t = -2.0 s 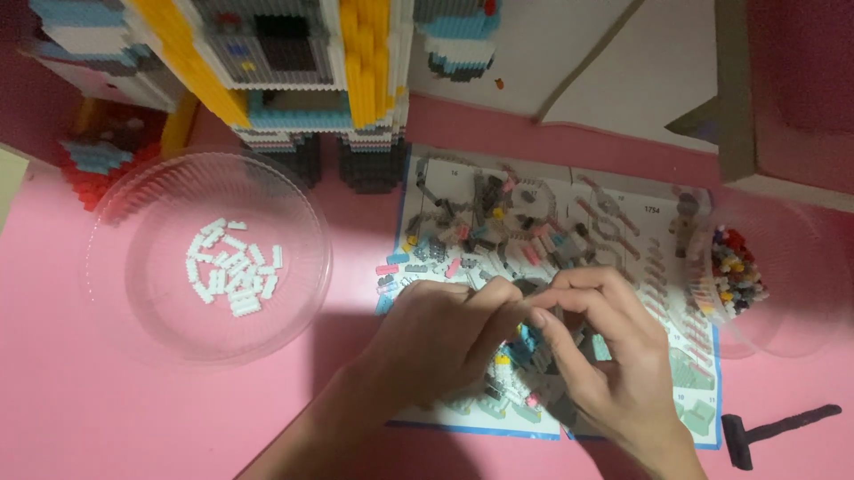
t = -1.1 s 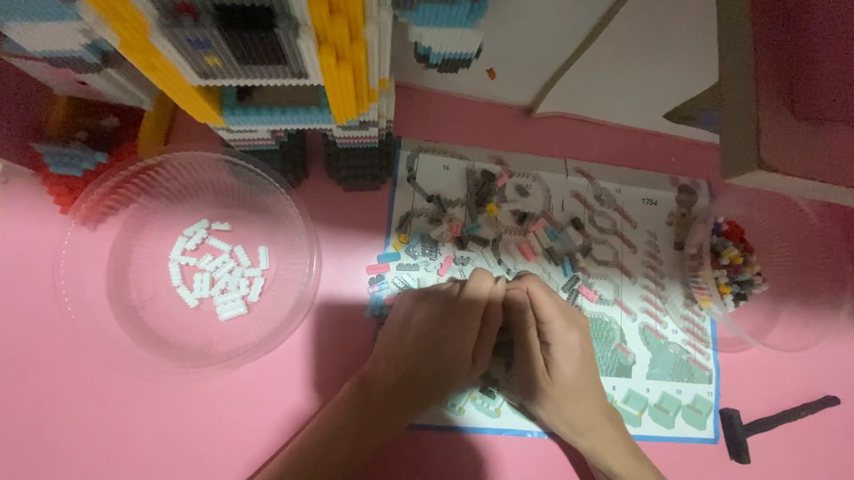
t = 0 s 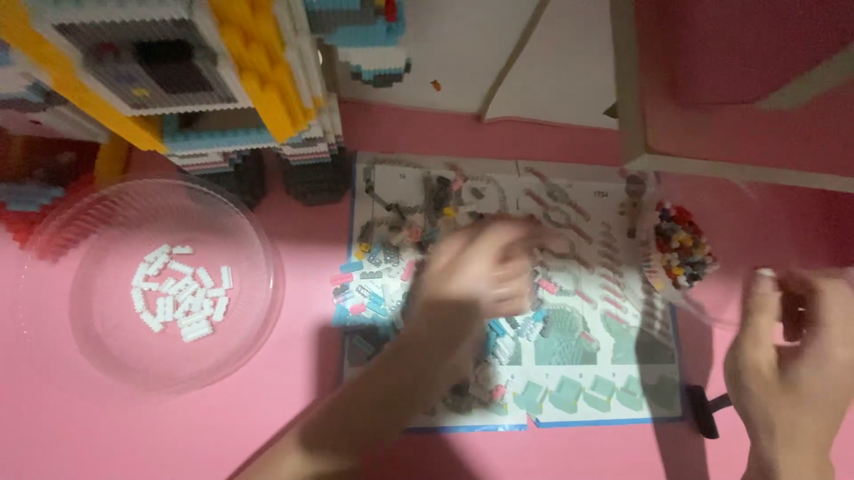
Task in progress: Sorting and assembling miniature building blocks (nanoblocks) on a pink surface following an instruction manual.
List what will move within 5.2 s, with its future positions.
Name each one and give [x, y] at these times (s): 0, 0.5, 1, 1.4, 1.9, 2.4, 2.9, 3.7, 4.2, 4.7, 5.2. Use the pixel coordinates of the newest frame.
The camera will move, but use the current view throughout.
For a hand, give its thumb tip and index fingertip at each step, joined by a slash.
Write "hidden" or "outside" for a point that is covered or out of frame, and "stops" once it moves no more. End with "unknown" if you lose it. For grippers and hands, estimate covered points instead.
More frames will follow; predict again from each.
pile of mixed-color miniature blocks: [420, 300] [420, 300] [462, 291] [435, 294] [442, 313] [411, 314] [409, 329] [429, 347] [439, 342] [443, 341] [450, 337]
left hand: [513, 233]/[544, 245] [774, 280]/[768, 273] [442, 284]/[413, 214] [457, 330]/[419, 247] [462, 353]/[424, 266] [398, 373]/[333, 286] [399, 395]/[356, 330] [401, 418]/[375, 351] [396, 409]/[372, 348] [395, 411]/[366, 342] [406, 414]/[382, 353]
right hand: [765, 282]/[764, 282] [766, 330]/[803, 303] [532, 296]/[538, 251] [447, 305]/[445, 216] [443, 281]/[429, 198] [481, 353]/[464, 255] [437, 416]/[419, 314] [470, 430]/[485, 335] [460, 453]/[472, 359] [484, 423]/[503, 351] [516, 405]/[531, 370]

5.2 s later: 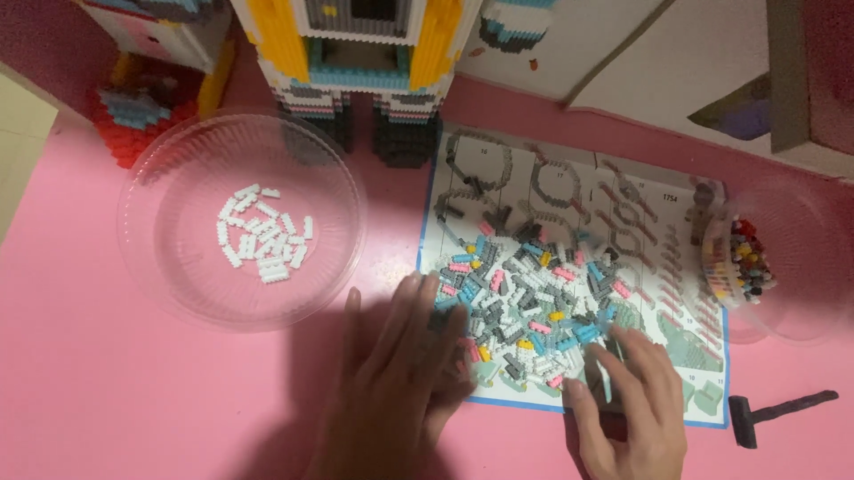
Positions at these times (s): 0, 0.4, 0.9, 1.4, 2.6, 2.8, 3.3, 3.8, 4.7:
pile of mixed-color miniature blocks: [523, 307] [530, 303] [531, 296] [534, 301] [534, 286] [533, 285] [534, 286] [532, 288] [518, 297]
left hand: [466, 378]/[460, 312] [522, 423]/[516, 352] [517, 411]/[503, 348] [521, 421]/[522, 343] [593, 405]/[577, 312] [585, 407]/[574, 313] [590, 397]/[579, 306] [617, 369]/[582, 278] [514, 392]/[463, 306]
right hand: [573, 382]/[590, 351] [557, 388]/[568, 367] [533, 378]/[559, 346] [572, 391]/[585, 362] [606, 378]/[611, 307] [600, 377]/[602, 309] [611, 360]/[619, 283] [620, 342]/[622, 282] [550, 335]/[546, 258]

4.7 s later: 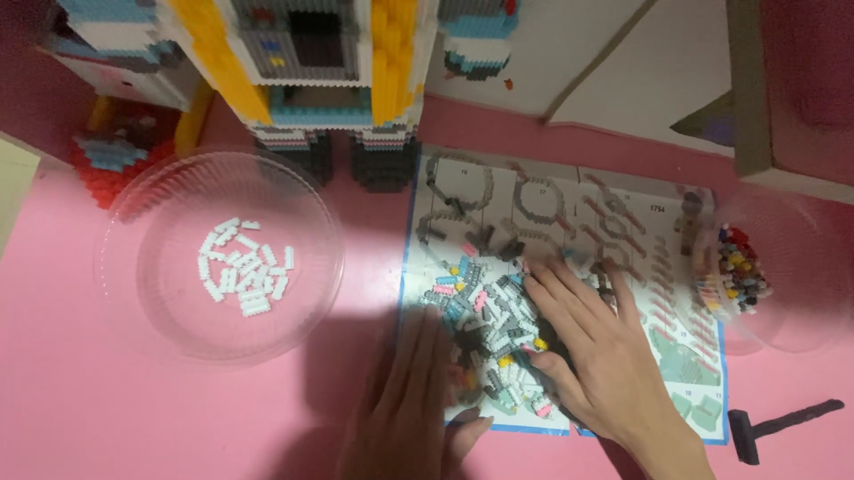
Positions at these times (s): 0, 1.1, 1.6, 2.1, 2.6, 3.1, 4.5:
left hand: [496, 420]/[444, 332] [414, 405]/[385, 345] [438, 379]/[429, 382] [428, 393]/[434, 359] [433, 392]/[427, 387] [406, 374]/[395, 374] [434, 390]/[437, 382]
right hand: [532, 359]/[527, 279] [493, 380]/[498, 344] [503, 425]/[500, 424] [485, 413]/[486, 395] [609, 385]/[600, 367] [482, 415]/[499, 385] [601, 319]/[601, 303]

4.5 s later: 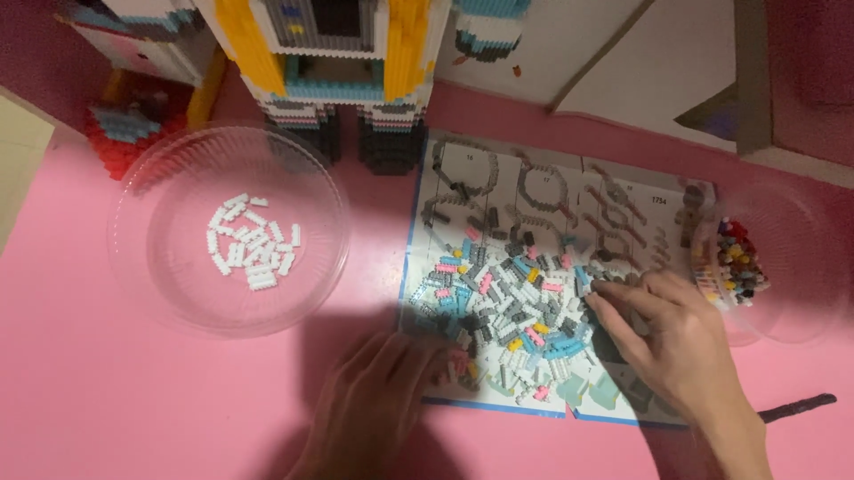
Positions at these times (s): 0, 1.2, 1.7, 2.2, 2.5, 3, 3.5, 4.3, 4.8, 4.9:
small bunch of gray blocks: hidden [521, 167] [561, 194] [592, 172] [569, 212] [571, 215] [573, 218] hidden hidden hidden
left hand: [434, 365]/[436, 358] [448, 220]/[447, 223] [481, 194]/[480, 211] [476, 226]/[481, 238] [475, 212]/[471, 220] [475, 176]/[474, 179] [447, 175]/[458, 200] [467, 256]/[462, 267] [468, 242]/[465, 236] [473, 229]/[468, 224]
right hand: [599, 302]/[599, 288] [487, 167]/[481, 169] [520, 177]/[515, 199] [606, 160]/[597, 156] [527, 193]/[515, 205] [577, 172]/[577, 190] [527, 193]/[523, 215] [559, 214]/[557, 226] [481, 288]/[479, 274] [477, 291]/[472, 278]

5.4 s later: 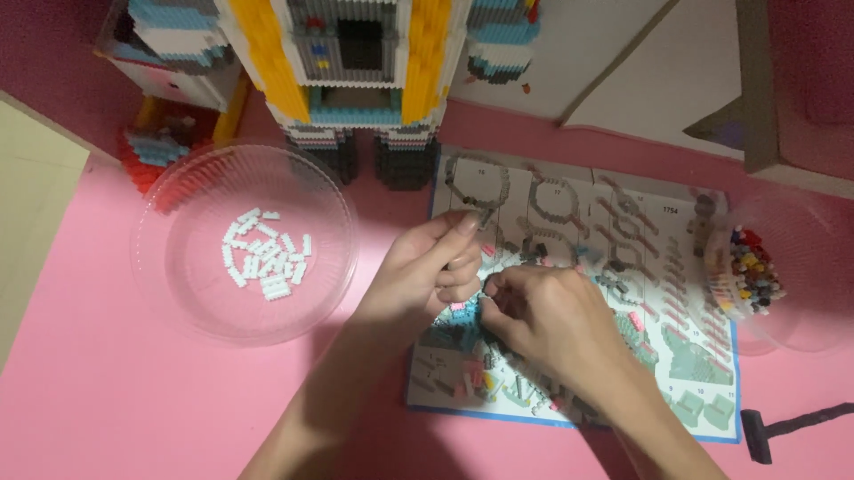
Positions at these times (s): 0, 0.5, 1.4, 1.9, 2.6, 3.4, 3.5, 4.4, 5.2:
left hand: [471, 221]/[482, 232] [449, 215]/[461, 228] [488, 302]/[473, 323] [485, 329]/[483, 336] [473, 296]/[475, 321] [508, 275]/[497, 292] [506, 271]/[503, 278] [482, 235]/[450, 280] [489, 325]/[475, 353]
right hand: [477, 303]/[494, 304] [661, 225]/[631, 241] [644, 220]/[642, 239] [547, 322]/[543, 310] [556, 297]/[547, 290] [554, 271]/[551, 270] [549, 274]/[549, 272] [510, 321]/[505, 310] [615, 287]/[638, 309]

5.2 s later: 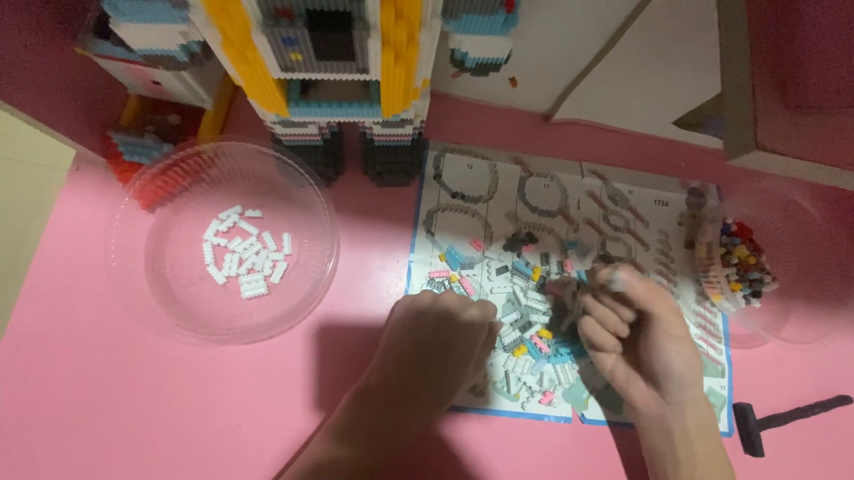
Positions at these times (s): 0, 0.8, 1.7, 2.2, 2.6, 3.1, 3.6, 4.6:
handful of gray blocks: hidden [450, 296] [491, 274] [528, 291] [429, 283] [401, 357] [375, 425] [365, 381]
left hand: [475, 318]/[462, 346] [459, 270]/[452, 299] [473, 245]/[518, 224] [523, 240]/[532, 246] [433, 228]/[428, 259] [375, 331]/[364, 388] [380, 357]/[373, 398] [360, 315]/[379, 325]
right hand: [600, 278]/[623, 300] [516, 332]/[527, 320] [622, 250]/[610, 271] [683, 302]/[573, 245] [563, 334]/[560, 332] [466, 375]/[467, 359] [425, 243]/[438, 230] [307, 358]/[326, 357]

